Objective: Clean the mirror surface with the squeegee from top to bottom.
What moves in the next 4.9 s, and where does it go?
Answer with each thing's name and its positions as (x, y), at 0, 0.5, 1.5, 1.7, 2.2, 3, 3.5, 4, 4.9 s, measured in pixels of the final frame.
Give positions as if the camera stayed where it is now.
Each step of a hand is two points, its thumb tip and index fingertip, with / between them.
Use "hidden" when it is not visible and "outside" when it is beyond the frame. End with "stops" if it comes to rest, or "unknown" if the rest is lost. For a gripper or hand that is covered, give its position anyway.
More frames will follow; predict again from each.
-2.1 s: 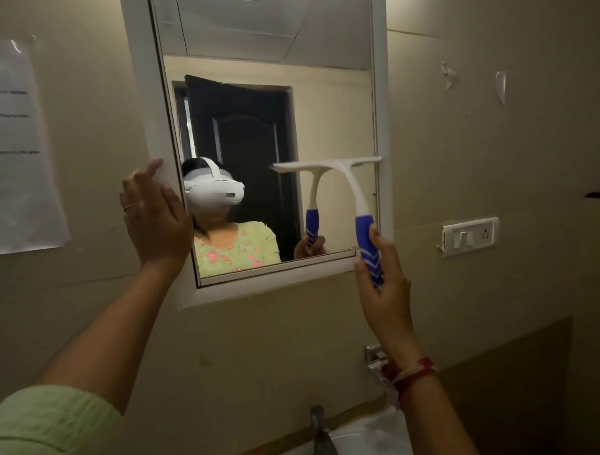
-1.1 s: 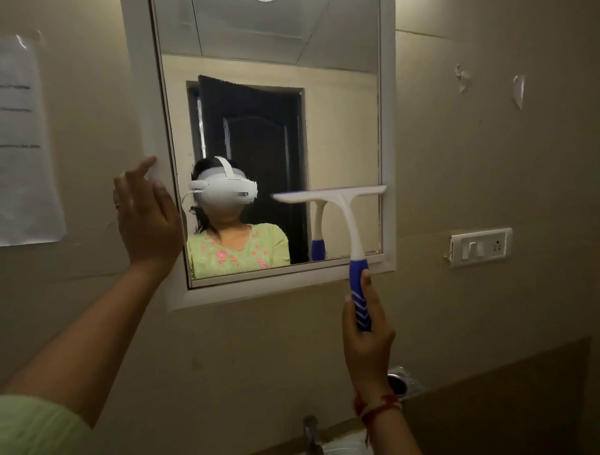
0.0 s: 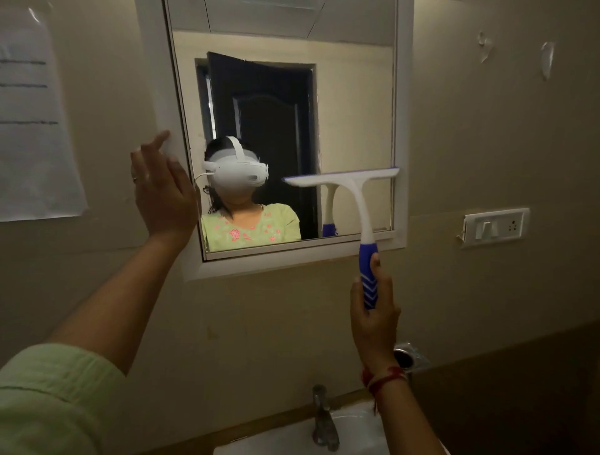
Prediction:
white squeegee with blue handle: (367, 231) (368, 242) (365, 265) (365, 270) (367, 286) (374, 281) (329, 90) outside outside
right hand: (353, 283)/(373, 255) (355, 293)/(375, 266) (350, 320)/(371, 291) (353, 324)/(374, 296) (353, 343)/(373, 313) (369, 340)/(387, 307) (324, 154)/(343, 120) (268, 21)/outside (238, 11)/outside

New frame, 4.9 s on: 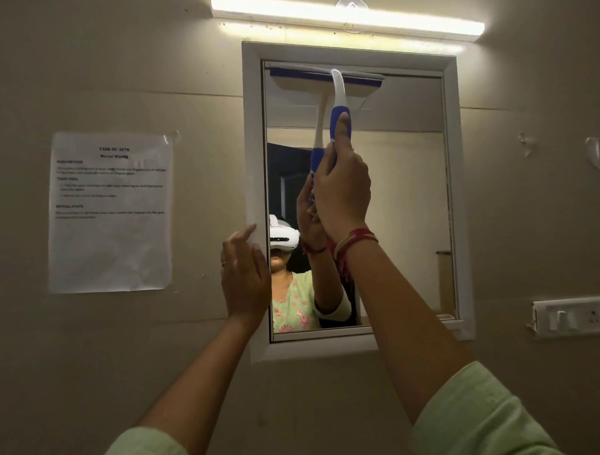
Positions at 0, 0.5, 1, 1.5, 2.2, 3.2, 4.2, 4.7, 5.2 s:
white squeegee with blue handle: (340, 101) (335, 108) (336, 136) (339, 176) (345, 252) (349, 364) (352, 408) (391, 268) (396, 122)
left hand: (256, 242)/(254, 226) (256, 242)/(254, 227) (255, 243)/(253, 226) (251, 243)/(252, 227) (248, 244)/(250, 230) (243, 245)/(246, 231) (242, 245)/(246, 232) (248, 242)/(248, 217) (250, 245)/(251, 218)
right hand: (327, 143)/(351, 112) (322, 152)/(346, 118) (325, 184)/(347, 148) (325, 229)/(349, 190) (333, 314)/(357, 275) (339, 443)/(360, 395) outside/(361, 440) (390, 333)/(407, 295) (391, 171)/(406, 142)

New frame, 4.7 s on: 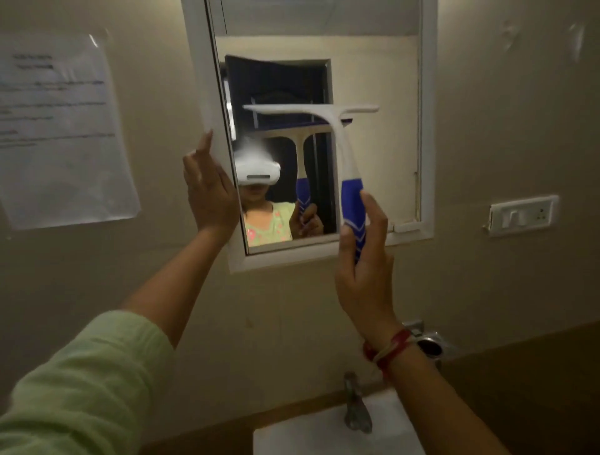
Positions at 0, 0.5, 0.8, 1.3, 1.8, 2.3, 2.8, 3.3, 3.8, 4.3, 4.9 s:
white squeegee with blue handle: (349, 167) outside outside outside (350, 13) (354, 80) (355, 128) (363, 187) (367, 226) (367, 263) (372, 287)
right hand: (348, 227)/(364, 192) (352, 65)/(369, 26) (346, 38)/outside (336, 38)/outside (341, 73)/(363, 29) (344, 135)/(365, 96) (344, 179)/(364, 143) (352, 240)/(369, 207) (358, 275)/(371, 246) (359, 310)/(372, 284) (366, 337)/(377, 308)

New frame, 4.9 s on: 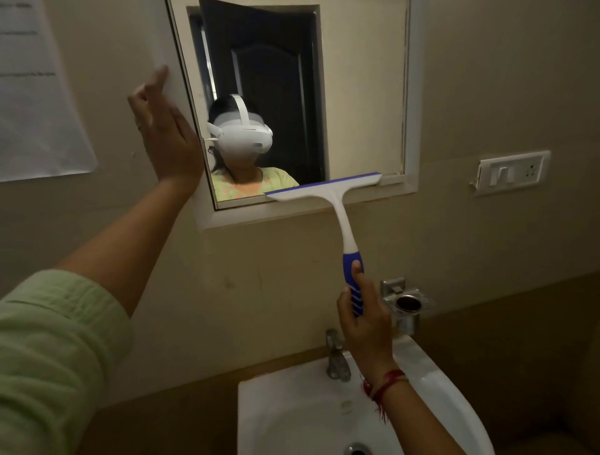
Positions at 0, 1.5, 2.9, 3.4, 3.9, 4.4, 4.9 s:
white squeegee with blue handle: (349, 241) outside outside outside outside outside (377, 69)
right hand: (342, 291)/(353, 262) outside outside outside outside (360, 65)/(387, 18) (365, 127)/(392, 86)

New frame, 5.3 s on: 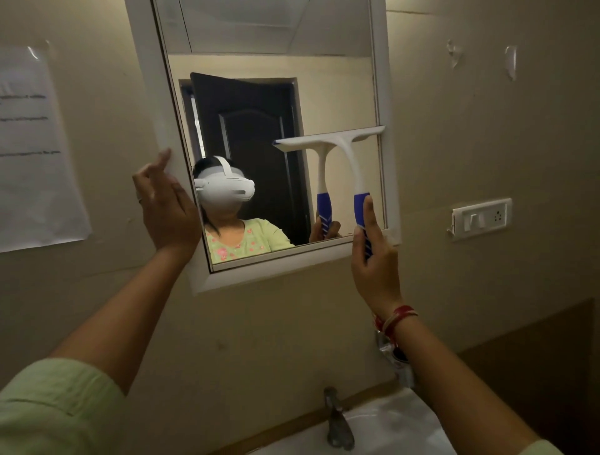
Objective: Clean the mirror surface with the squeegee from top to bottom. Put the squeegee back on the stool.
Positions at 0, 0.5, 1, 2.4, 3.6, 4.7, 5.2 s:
white squeegee with blue handle: (360, 185) (366, 224) (367, 248) (384, 258) (360, 255) outside outside
left hand: (164, 176)/(164, 152) (165, 178)/(165, 151) (163, 179)/(165, 151) (166, 181)/(166, 151) (170, 191)/(161, 157) outside outside
right hand: (353, 230)/(372, 199) (360, 273)/(375, 241) (363, 295)/(378, 265) (381, 311)/(398, 278) (365, 317)/(372, 278) outside outside

